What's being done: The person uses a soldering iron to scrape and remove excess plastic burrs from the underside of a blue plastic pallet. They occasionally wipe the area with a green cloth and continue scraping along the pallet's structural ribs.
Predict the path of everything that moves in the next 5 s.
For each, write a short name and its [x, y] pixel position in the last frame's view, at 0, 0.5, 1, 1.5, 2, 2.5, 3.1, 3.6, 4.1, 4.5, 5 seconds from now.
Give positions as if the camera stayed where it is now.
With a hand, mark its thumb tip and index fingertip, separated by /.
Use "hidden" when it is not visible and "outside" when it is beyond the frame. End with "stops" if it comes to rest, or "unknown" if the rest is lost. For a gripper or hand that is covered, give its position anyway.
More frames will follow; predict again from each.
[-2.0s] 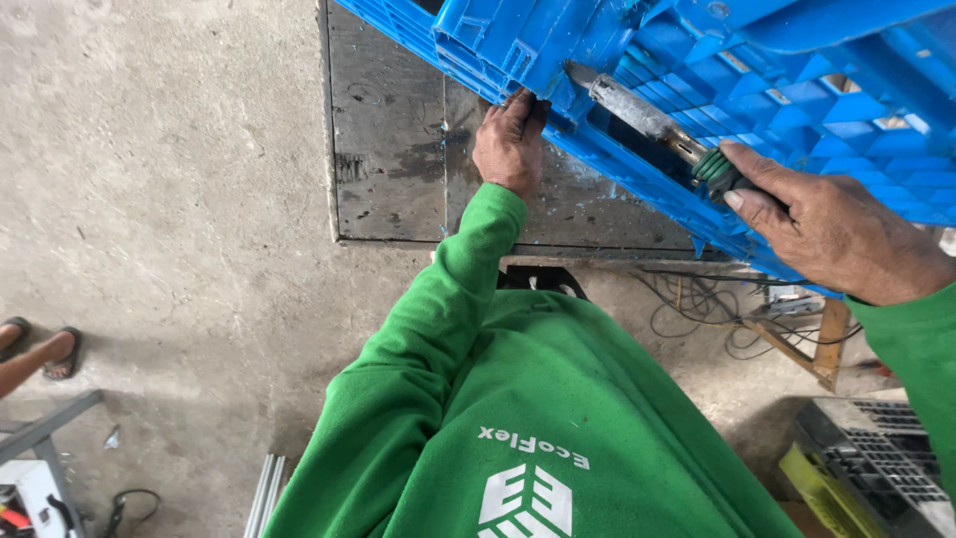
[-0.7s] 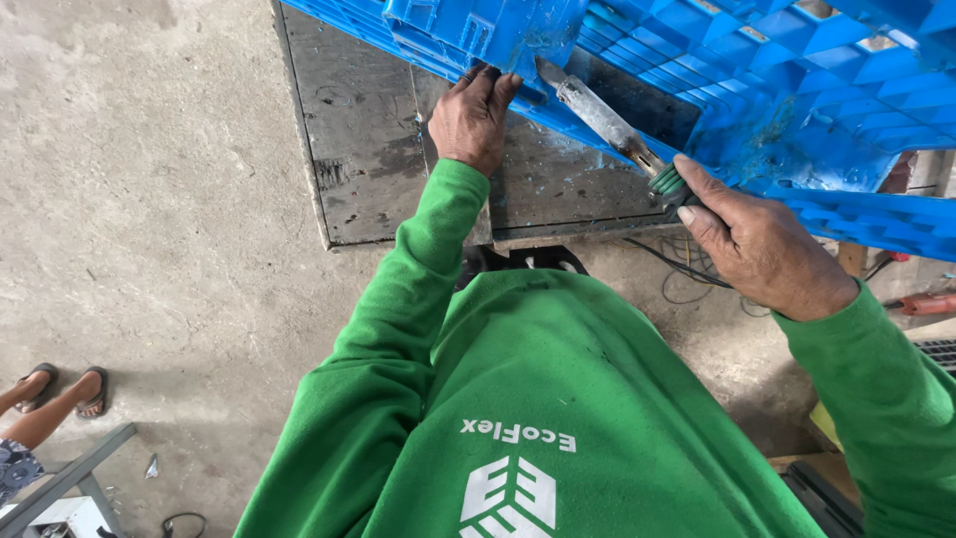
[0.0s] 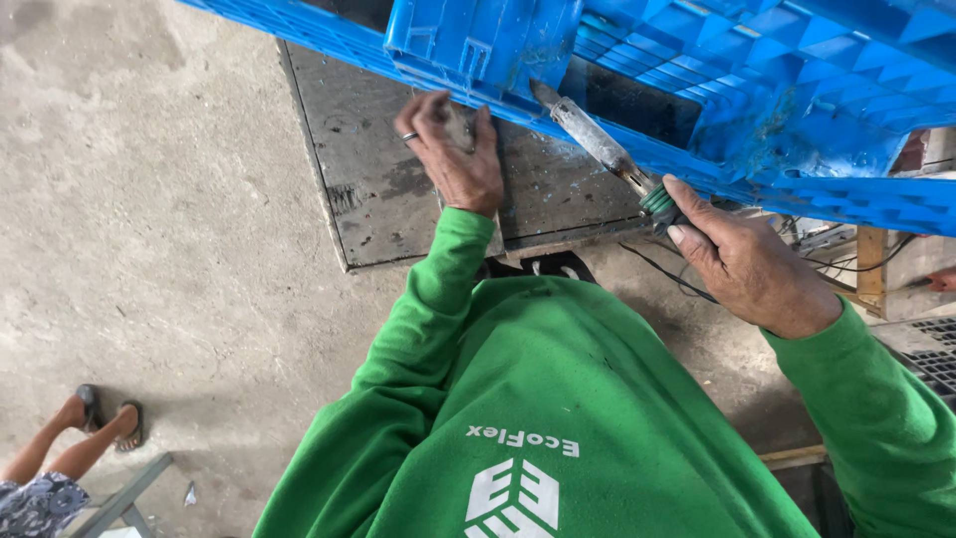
soldering iron with green and black handle: [639, 182] [641, 160] [634, 160] [619, 173] [632, 181] [647, 224] [641, 233] [664, 192] [683, 150] stops
left hand: [482, 107]/[442, 80] [439, 86]/[427, 14] [443, 88]/[442, 14] [442, 86]/[447, 13] [452, 88]/[470, 25] [455, 99]/[484, 36] [463, 104]/[491, 41] [465, 104]/[487, 44] [454, 95]/[470, 29] [451, 96]/[464, 28] [492, 109]/[458, 65]
right hand: [673, 237]/[668, 180] [673, 216]/[671, 156] [670, 213]/[667, 163] [648, 226]/[648, 174] [657, 234]/[661, 188] [660, 281]/[671, 233] [650, 289]/[658, 238] [691, 252]/[689, 199] [721, 206]/[707, 150] [733, 189]/[711, 144] [735, 194]/[712, 150]

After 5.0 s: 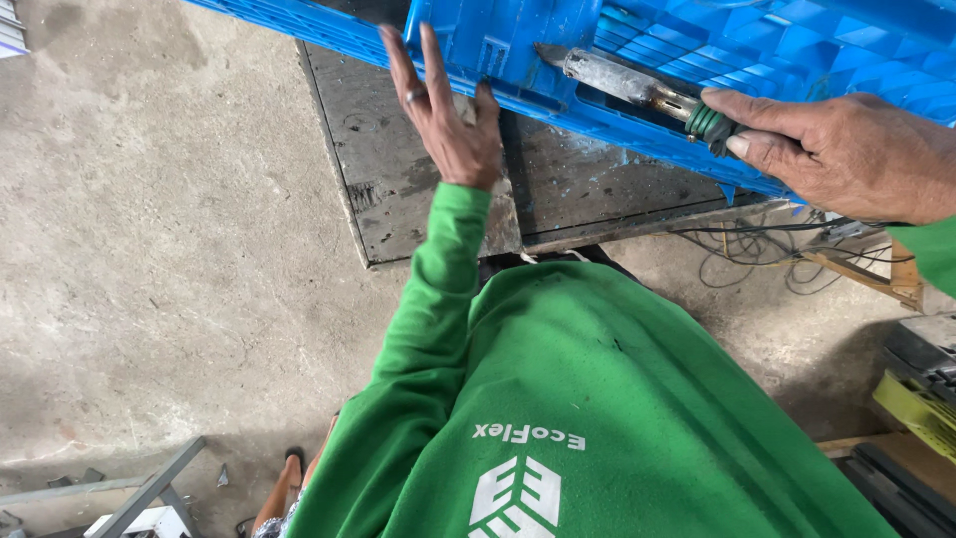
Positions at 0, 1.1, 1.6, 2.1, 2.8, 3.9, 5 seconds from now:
soldering iron with green and black handle: [684, 111] [675, 150] [662, 198] [658, 191] [644, 241] [676, 194] [681, 191]
left hand: [479, 84]/[432, 37] [547, 106]/[537, 85] [546, 115]/[541, 86] [547, 116]/[546, 91] [544, 118]/[541, 98] [545, 100]/[536, 81] [543, 99]/[534, 79]
right hand: [749, 158]/[723, 110] [710, 231]/[705, 161] [683, 260]/[687, 190] [677, 247]/[683, 183] [661, 305]/[674, 259] [704, 253]/[703, 198] [712, 241]/[706, 186]

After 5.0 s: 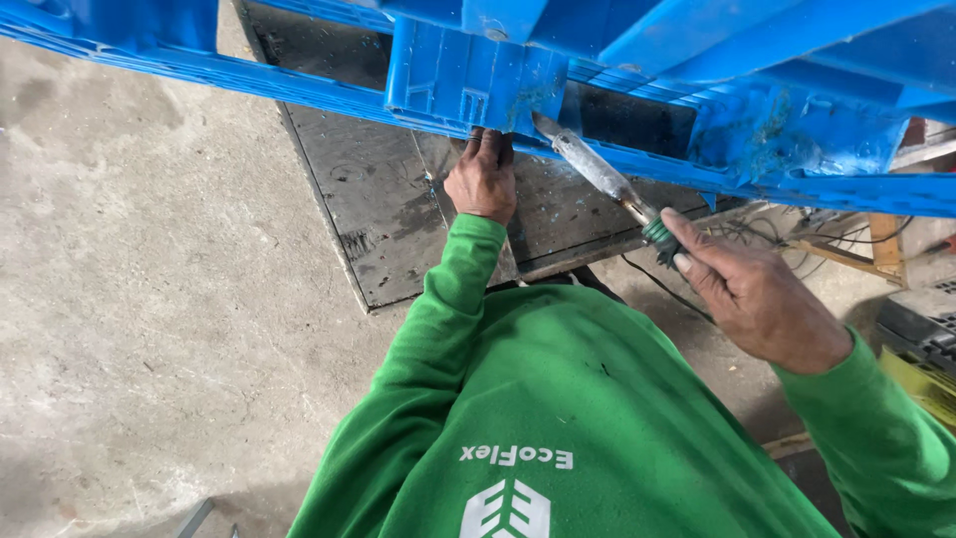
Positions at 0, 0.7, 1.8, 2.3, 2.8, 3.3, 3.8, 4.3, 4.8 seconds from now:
soldering iron with green and black handle: [641, 214] [654, 148] [657, 136] [667, 144] [643, 223] [564, 221] [512, 169] [486, 84] [481, 56]
left hand: [506, 135]/[496, 117] [505, 133]/[494, 115] [506, 130]/[496, 113] [506, 133]/[498, 111] [508, 159]/[500, 120] [466, 180]/[465, 167] [440, 143]/[439, 129] outside outside
right hand: [676, 258]/[664, 206] [705, 203]/[683, 151] [711, 191]/[681, 132] [710, 203]/[693, 145] [661, 284]/[667, 227] [568, 293]/[581, 221] [533, 249]/[529, 169] [530, 152]/[504, 116] [545, 110]/[494, 103]

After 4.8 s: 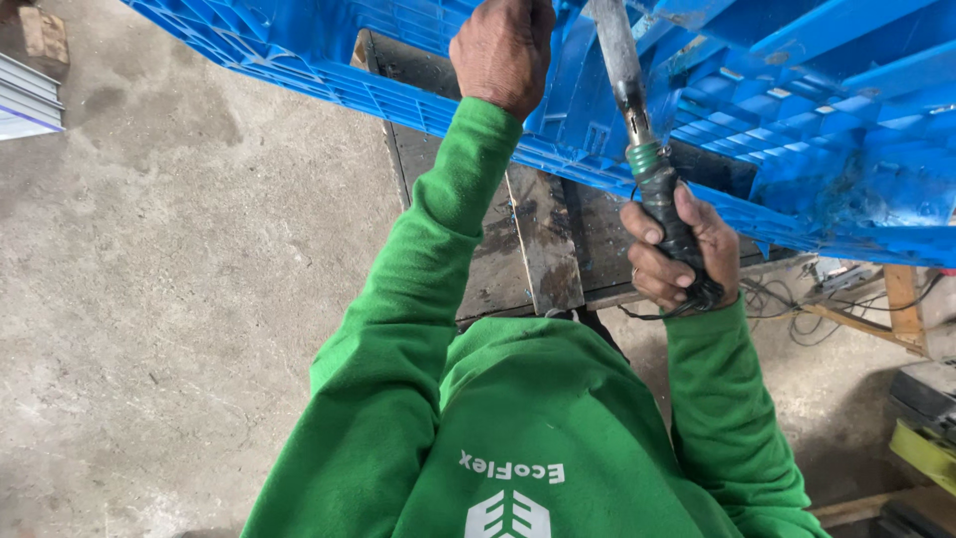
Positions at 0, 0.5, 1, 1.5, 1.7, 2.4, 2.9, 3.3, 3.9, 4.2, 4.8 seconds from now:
soldering iron with green and black handle: [639, 134] [623, 131] [604, 124] [594, 132] [577, 150] [560, 162] [551, 196] [496, 171] [476, 153] [472, 133] [478, 132]
left hand: [546, 4]/[535, 7] outside [503, 4]/outside outside outside outside outside outside outside outside outside
right hand: [692, 190]/[640, 175] [671, 183]/[648, 230] [665, 168]/[636, 206] [641, 193]/[596, 198] [618, 206]/[582, 242] [584, 230]/[547, 189] [546, 272]/[550, 220] [481, 248]/[485, 205] [465, 214]/[494, 167] [465, 198]/[492, 148] [479, 192]/[488, 148]

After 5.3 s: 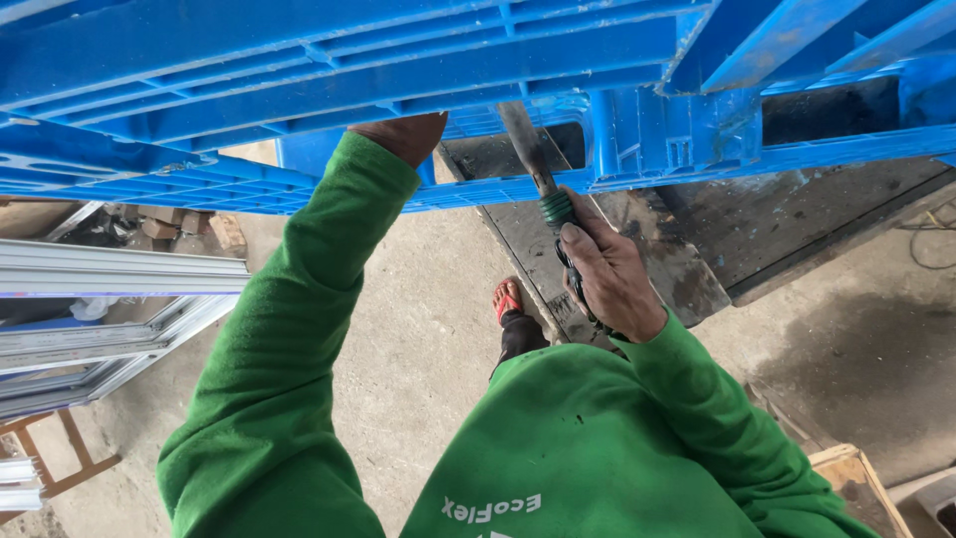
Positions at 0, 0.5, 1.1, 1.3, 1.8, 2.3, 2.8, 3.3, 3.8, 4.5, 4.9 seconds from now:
soldering iron with green and black handle: [547, 185] [554, 194] [555, 189] [556, 190] [557, 194] [559, 200] [555, 200] [555, 199] [554, 195] [557, 179] [564, 156]
left hand: [437, 72]/[434, 67] [433, 69]/[431, 44] [439, 76]/[428, 54] [440, 75]/[431, 58] [435, 75]/[430, 58] [444, 81]/[441, 55] [441, 85]/[434, 66] [442, 83]/[435, 60] [440, 83]/[432, 61] [428, 83]/[434, 68] [430, 88]/[430, 82]
right hand: [568, 231]/[559, 191] [575, 239]/[568, 194] [576, 237]/[571, 189] [576, 237]/[571, 188] [580, 241]/[570, 198] [583, 246]/[572, 207] [578, 248]/[571, 201] [576, 246]/[573, 198] [578, 242]/[569, 197] [601, 218]/[567, 183] [616, 168]/[579, 188]

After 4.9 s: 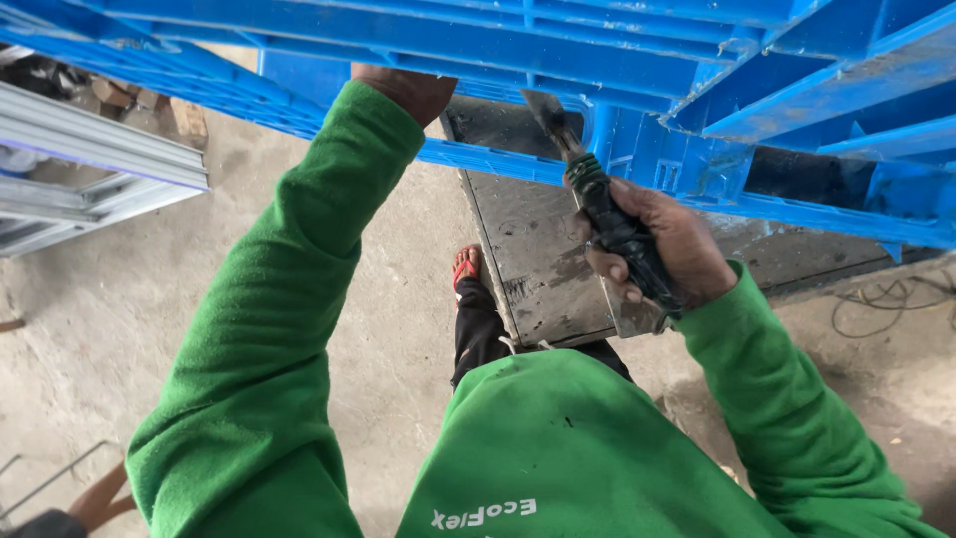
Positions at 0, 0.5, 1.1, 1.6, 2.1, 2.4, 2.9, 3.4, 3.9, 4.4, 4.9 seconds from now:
soldering iron with green and black handle: [575, 155] [579, 153] [581, 148] [574, 145] [560, 155] [556, 155] [544, 178] [512, 229] [460, 192] [404, 162] [406, 155]
left hand: [454, 46]/[456, 40] [454, 43]/[450, 56] [463, 49]/[453, 63] [460, 50]/[454, 59] [451, 55]/[447, 63] [451, 47]/[449, 57] [462, 44]/[465, 49] [433, 133]/[430, 88] [448, 243]/[465, 224] [375, 194]/[403, 202] [376, 195]/[400, 183]
right hand: [623, 181]/[581, 193] [626, 175]/[574, 182] [630, 165]/[574, 173] [624, 163]/[568, 172] [609, 174]/[562, 195] [605, 176]/[566, 199] [586, 208]/[543, 215] [510, 277]/[517, 251] [423, 256]/[464, 213] [364, 232]/[412, 181] [359, 215]/[409, 169]

